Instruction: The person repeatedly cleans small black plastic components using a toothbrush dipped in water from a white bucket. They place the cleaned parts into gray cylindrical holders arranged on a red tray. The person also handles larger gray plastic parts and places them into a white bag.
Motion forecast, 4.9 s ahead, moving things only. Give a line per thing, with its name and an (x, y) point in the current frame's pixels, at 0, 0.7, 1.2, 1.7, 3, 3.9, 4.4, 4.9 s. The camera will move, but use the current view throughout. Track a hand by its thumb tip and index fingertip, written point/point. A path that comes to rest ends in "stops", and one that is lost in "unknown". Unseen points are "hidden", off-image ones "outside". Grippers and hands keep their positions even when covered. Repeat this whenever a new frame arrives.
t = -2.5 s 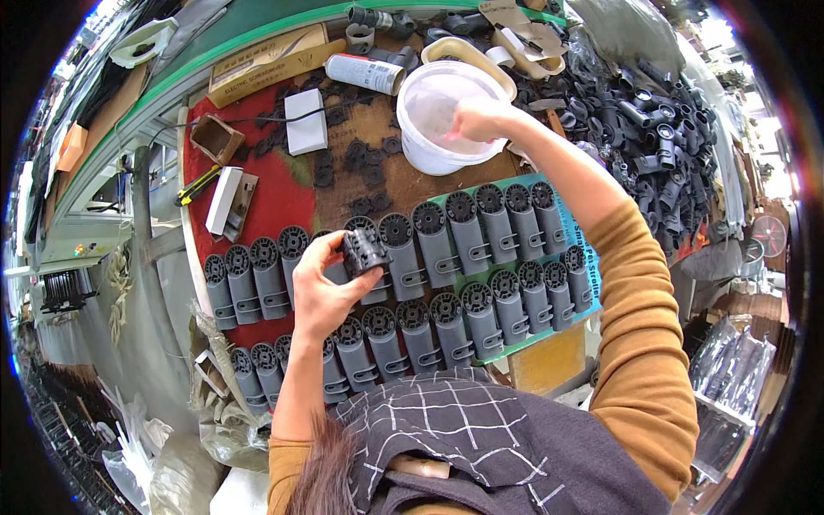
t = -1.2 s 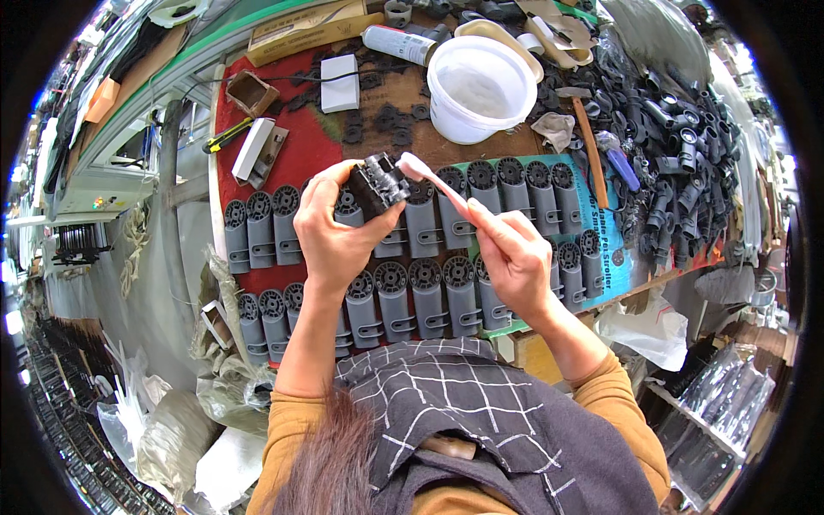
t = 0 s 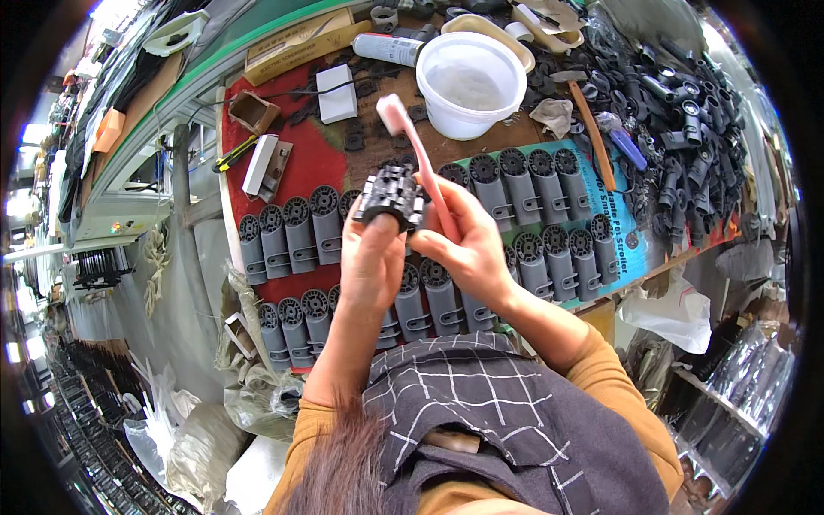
pink toothbrush: (420, 154) (406, 194) (400, 167) (435, 79) (381, 186) (450, 81) (487, 106) (487, 106)
stack of black plastic discs: (391, 197) (344, 199) (350, 199) (352, 223) (326, 197) (317, 237) (350, 263) (322, 264)
left hand: (366, 215)/(381, 179) (305, 210)/(351, 194) (345, 219)/(349, 194) (358, 240)/(347, 206) (301, 207)/(340, 194) (309, 248)/(318, 235) (352, 286)/(353, 247) (320, 277)/(328, 250)
right hand: (418, 234)/(427, 182) (439, 228)/(429, 195) (411, 220)/(415, 179) (460, 117)/(455, 105) (425, 225)/(402, 195) (480, 114)/(466, 97) (362, 245)/(363, 246) (415, 189)/(422, 193)

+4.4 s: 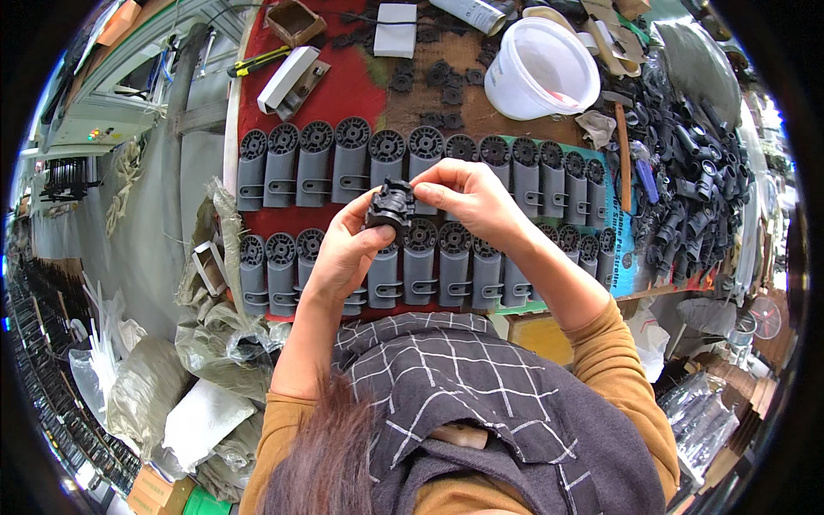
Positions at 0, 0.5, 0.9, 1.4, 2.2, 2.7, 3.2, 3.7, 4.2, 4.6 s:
stack of black plastic discs: (391, 207) (343, 201) (334, 202) (348, 184) (335, 181) (328, 177) (313, 183) (306, 183) stops
left hand: (390, 234)/(394, 190) (340, 215)/(351, 188) (332, 214)/(339, 190) (341, 193)/(350, 170) (328, 187)/(334, 169) (323, 186)/(327, 167) (310, 189)/(314, 169) (303, 189)/(307, 170) unknown
right hand: (415, 190)/(410, 191) (450, 150)/(454, 156) (434, 155)/(438, 141) (372, 177)/(374, 179) (397, 160)/(398, 142) (381, 158)/(383, 144) (371, 133)/(383, 133) (362, 145)/(365, 124) (364, 145)/(371, 128) (315, 173)/(322, 169)

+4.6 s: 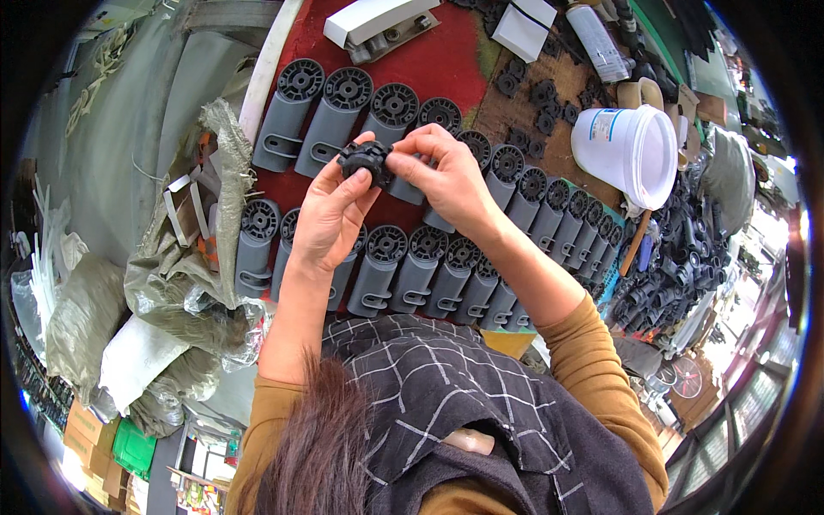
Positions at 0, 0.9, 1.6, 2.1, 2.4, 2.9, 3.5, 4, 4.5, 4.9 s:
stack of black plastic discs: (367, 161) (339, 165) (330, 166) (291, 178) (289, 169) (290, 160) (284, 169) (299, 147) (334, 128) (292, 167)
black plastic disc: hidden hidden hidden (354, 87) (354, 86) (353, 87) (352, 89) (419, 11) hidden hidden
left hand: (364, 173)/(364, 139) (334, 173)/(337, 147) (326, 176)/(322, 148) (291, 183)/(286, 158) (289, 176)/(284, 151) (288, 166)/(284, 141) (282, 176)/(276, 152) (302, 151)/(296, 128) (334, 138)/(330, 111) (292, 165)/(293, 141)
right hand: (394, 160)/(398, 155) (394, 118)/(406, 99) (356, 160)/(361, 148) (352, 97)/(366, 79) (351, 97)/(364, 75) (350, 100)/(364, 78) (354, 108)/(375, 79) (417, 12)/(427, 12) (372, 100)/(372, 95) (370, 107)/(377, 105)

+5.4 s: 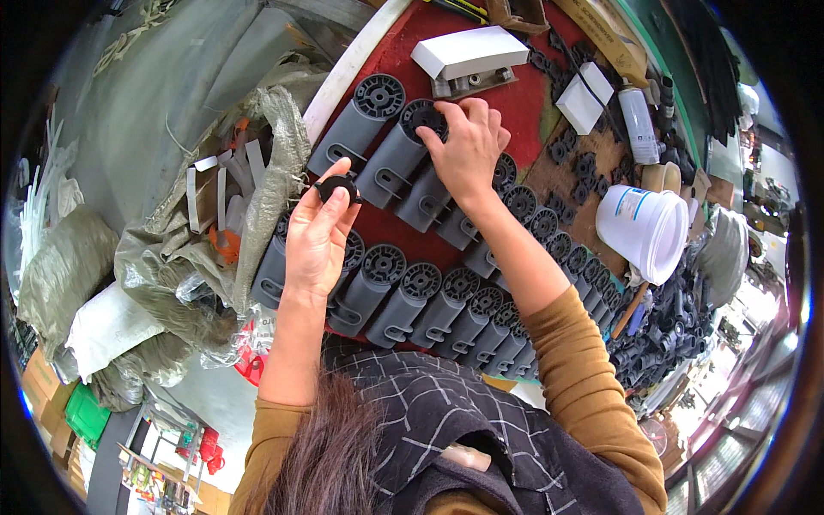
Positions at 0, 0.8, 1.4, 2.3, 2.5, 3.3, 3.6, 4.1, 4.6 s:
black plastic disc: hidden (367, 118) (379, 96) stops
stack of black plastic discs: hidden hidden hidden hidden hidden (551, 212) (563, 199) (556, 182) (565, 181)
left hand: (339, 190)/(338, 163) (332, 168)/(331, 142) (354, 125)/(367, 103) (545, 155)/(539, 136) (553, 147)/(549, 119) (556, 144)/(548, 123) (541, 193)/(544, 172) (535, 197)/(537, 178) (534, 195)/(532, 176)
right hand: (425, 130)/(442, 117) (382, 123)/(389, 120) (396, 127)/(382, 107) (563, 163)/(578, 159) (565, 160)/(587, 151) (548, 216)/(564, 204) (552, 208)/(573, 192) (549, 194)/(567, 176) (558, 185)/(574, 169)

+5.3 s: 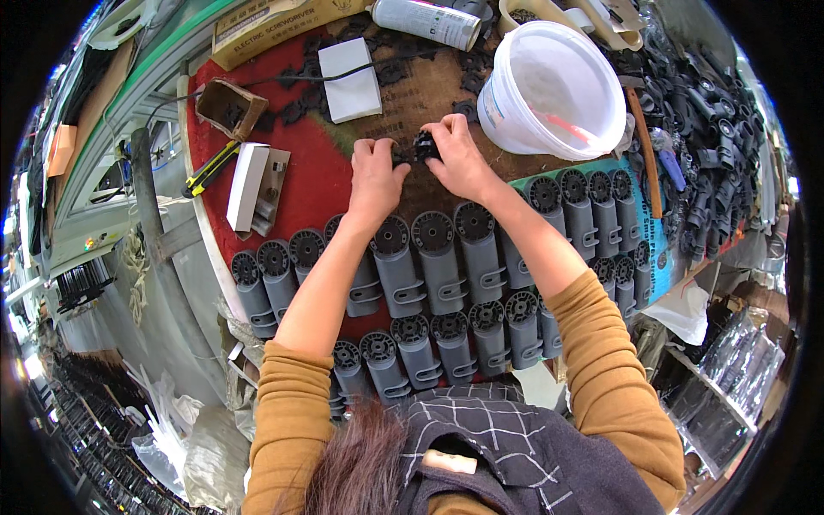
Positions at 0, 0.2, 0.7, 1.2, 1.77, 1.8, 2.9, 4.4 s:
pink toothbrush: (566, 129) (566, 129) (566, 129) (566, 129) (566, 129) (566, 129) (566, 129) (541, 105)
stack of black plastic discs: (425, 145) (432, 151) (434, 177) (463, 227) (495, 316) (494, 319) (489, 326) (467, 297)
left hand: (405, 167)/(387, 142) (408, 180)/(395, 154) (411, 189)/(400, 161) (425, 182)/(440, 161) (453, 256)/(498, 248) (450, 258)/(496, 253) (460, 288)/(502, 283) (477, 326)/(458, 272)
right hand: (431, 159)/(428, 127) (436, 164)/(435, 133) (441, 187)/(457, 162) (463, 246)/(473, 212) (480, 330)/(519, 303) (480, 332)/(517, 300) (498, 332)/(511, 305) (538, 106)/(554, 106)

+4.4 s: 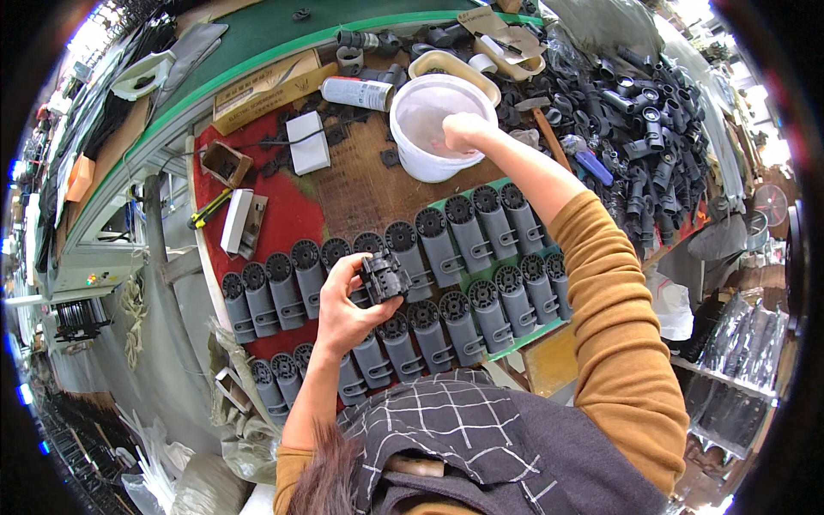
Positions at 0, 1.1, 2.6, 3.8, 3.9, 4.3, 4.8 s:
pink toothbrush: (442, 139) (422, 245) (419, 190) (433, 199) (408, 209) (406, 214) (402, 240)
stack of black plastic discs: (382, 277) (372, 221) (343, 214) (397, 243) (396, 256) (392, 254) (362, 231)
left hand: (393, 300)/(374, 259) (388, 239)/(358, 208) (320, 221)/(349, 208) (404, 267)/(392, 224) (403, 284)/(391, 239) (382, 275)/(380, 240) (327, 234)/(373, 236)
right hand: (443, 141)/(458, 139) (470, 265)/(457, 238) (455, 221)/(445, 202) (402, 279)/(407, 227) (408, 283)/(408, 233) (413, 282)/(414, 241) (435, 267)/(430, 237)

